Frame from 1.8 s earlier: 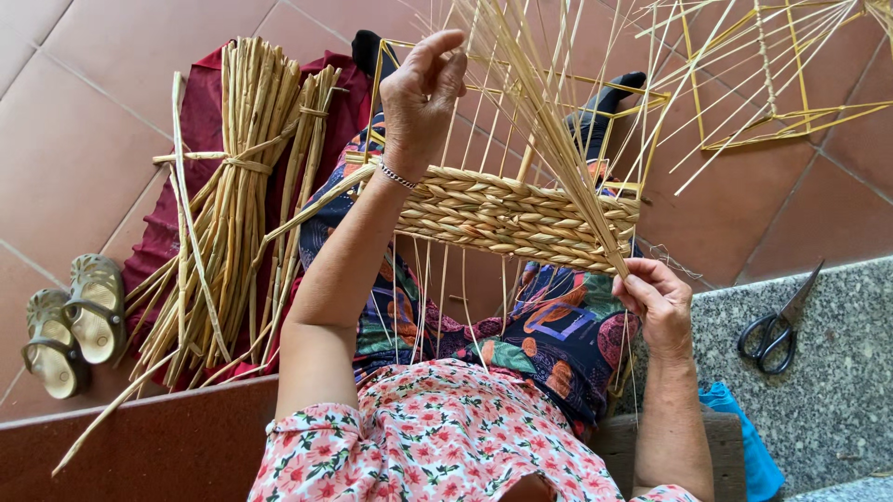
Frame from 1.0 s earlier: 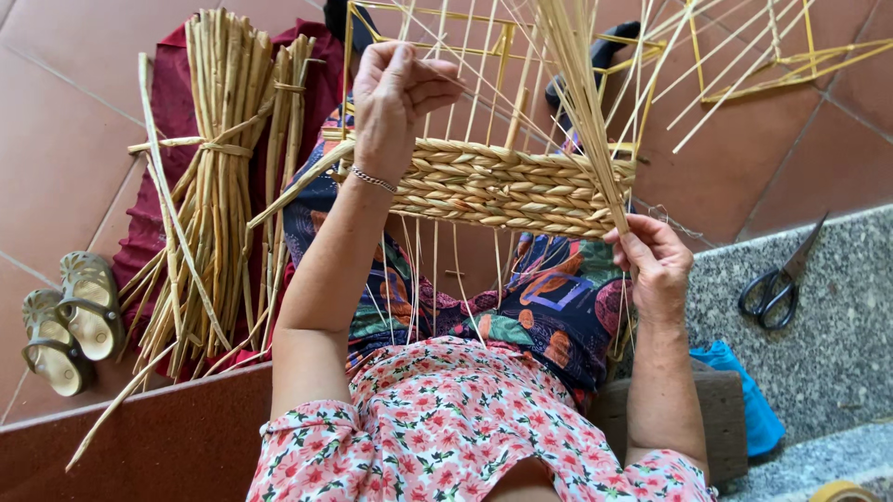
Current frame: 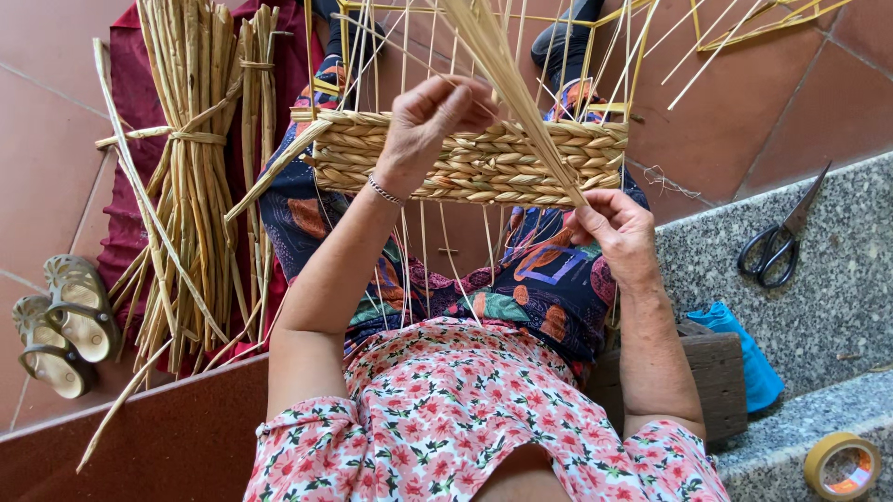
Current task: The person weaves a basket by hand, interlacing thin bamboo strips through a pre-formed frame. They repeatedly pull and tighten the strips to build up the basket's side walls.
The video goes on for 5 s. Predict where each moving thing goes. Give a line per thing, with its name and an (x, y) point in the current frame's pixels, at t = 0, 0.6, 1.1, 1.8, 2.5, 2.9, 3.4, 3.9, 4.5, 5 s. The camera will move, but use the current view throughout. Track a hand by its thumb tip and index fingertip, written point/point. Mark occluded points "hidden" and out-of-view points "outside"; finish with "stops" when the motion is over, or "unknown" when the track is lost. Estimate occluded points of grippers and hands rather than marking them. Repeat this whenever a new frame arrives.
partly woven basket on yellow frame: (469, 153) (469, 153) (469, 153) (469, 153) (452, 121) (453, 119) (450, 117) (458, 112) (469, 116) (462, 111)
tied bundle of thin bamboo strips: (522, 100) (796, 107) (794, 136) (629, 74) stops
single thin bamboo strip: (488, 107) (390, 59) (388, 82) (370, 179) (286, 182) (336, 198) hidden hidden hidden hidden
left hand: (461, 88)/(479, 88) (269, 37)/(286, 29) (282, 43)/(301, 41) (300, 142)/(314, 125) (290, 188)/(291, 183) (303, 166)/(300, 156) (358, 141)/(358, 115) (364, 130)/(364, 121) (359, 86)/(360, 85) (367, 92)/(371, 79)
right hand: (582, 206)/(579, 199) (751, 196)/(757, 193) (806, 175)/(815, 163) (413, 199)/(402, 190) (301, 147)/(277, 135) (306, 59)/(303, 61) (269, 82)/(255, 79) (328, 82)/(321, 82) (339, 72)/(334, 67) (361, 70)/(347, 65)

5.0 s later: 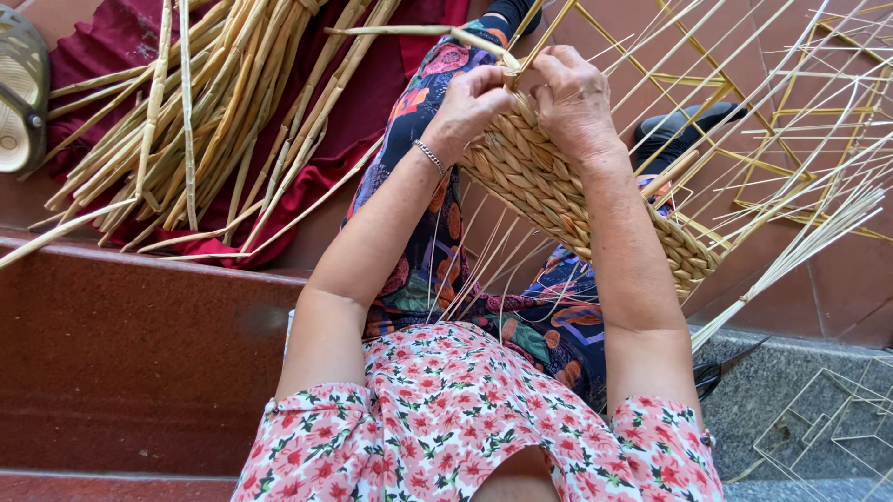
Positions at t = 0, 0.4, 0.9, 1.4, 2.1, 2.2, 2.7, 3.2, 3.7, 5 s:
partly woven basket on yellow frame: (586, 184) (582, 183) (562, 194) (555, 213) (585, 206) (584, 203) (597, 207) (591, 212) (593, 211) (597, 201)
thick dried reed stalk: hidden hidden hidden (343, 54) (320, 61) (300, 65) (585, 168) (704, 88) (630, 66) (466, 78)
left hand: (512, 94)/(518, 81) (523, 90)/(530, 94) (520, 88)/(523, 84) (365, 79)/(358, 72) (298, 95)/(290, 93) (275, 98)/(275, 104) (503, 230)/(516, 190) (480, 85)/(487, 80) (502, 88)/(504, 87) (142, 33)/(128, 12)
right hand: (540, 84)/(532, 68) (540, 90)/(540, 86) (512, 97)/(533, 82) (542, 120)/(553, 111) (726, 158)/(760, 149) (687, 154)/(714, 139) (658, 88)/(625, 62) (762, 129)/(769, 109) (651, 75)/(653, 68) (560, 100)/(571, 104)

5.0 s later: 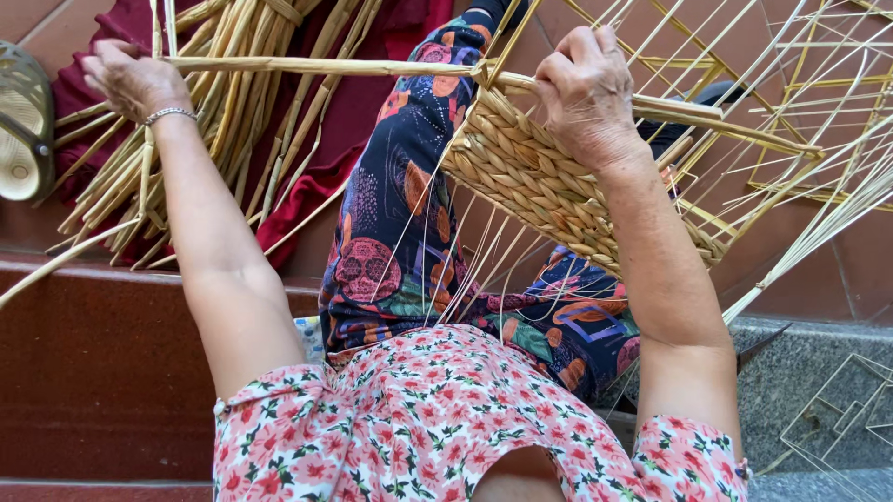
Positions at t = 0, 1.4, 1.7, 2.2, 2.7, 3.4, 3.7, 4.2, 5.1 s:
partly woven basket on yellow frame: (586, 181) (592, 188) (600, 202) (598, 202) (596, 200) (593, 201) stops
thick dried reed stalk: (446, 71) (455, 75) (495, 105) (502, 72) (540, 79) (516, 94) (519, 117) (531, 126) (580, 116)
left hand: (141, 60)/(126, 42) (479, 89)/(500, 66) (501, 89)/(513, 81) (505, 61)/(504, 50) (514, 86)/(515, 69) (497, 97)/(496, 86) (503, 70)/(504, 62) (508, 88)/(530, 69) (550, 106)/(537, 101)
right hand: (538, 82)/(549, 86) (539, 128)/(555, 118) (520, 145)/(533, 142) (525, 87)/(537, 85) (520, 98)/(522, 91) (522, 98)/(558, 95) (516, 122)/(543, 137) (519, 171)/(540, 161) (598, 131)/(600, 134)

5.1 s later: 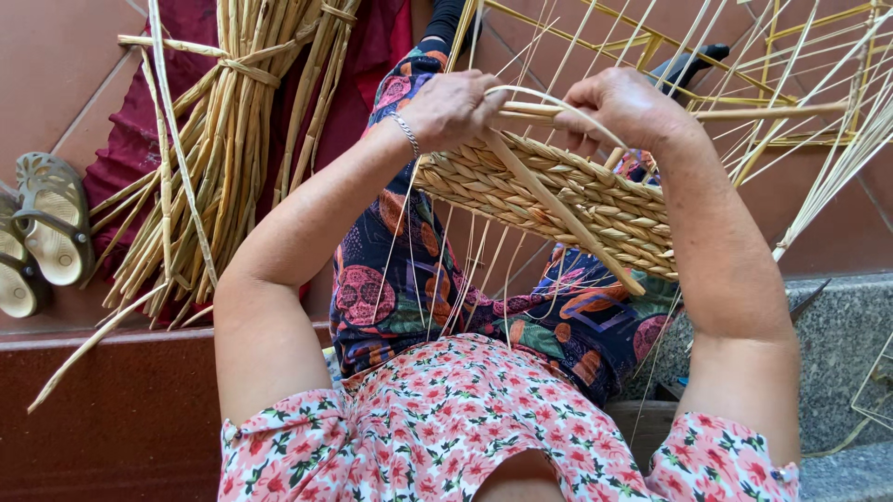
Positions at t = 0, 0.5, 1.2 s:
thick dried reed stalk: (537, 109) (507, 130) (505, 128)
left hand: (506, 106)/(496, 104) (485, 108)/(468, 101) (483, 110)/(475, 91)
right hand: (555, 119)/(560, 121) (499, 129)/(530, 139) (491, 171)/(519, 172)

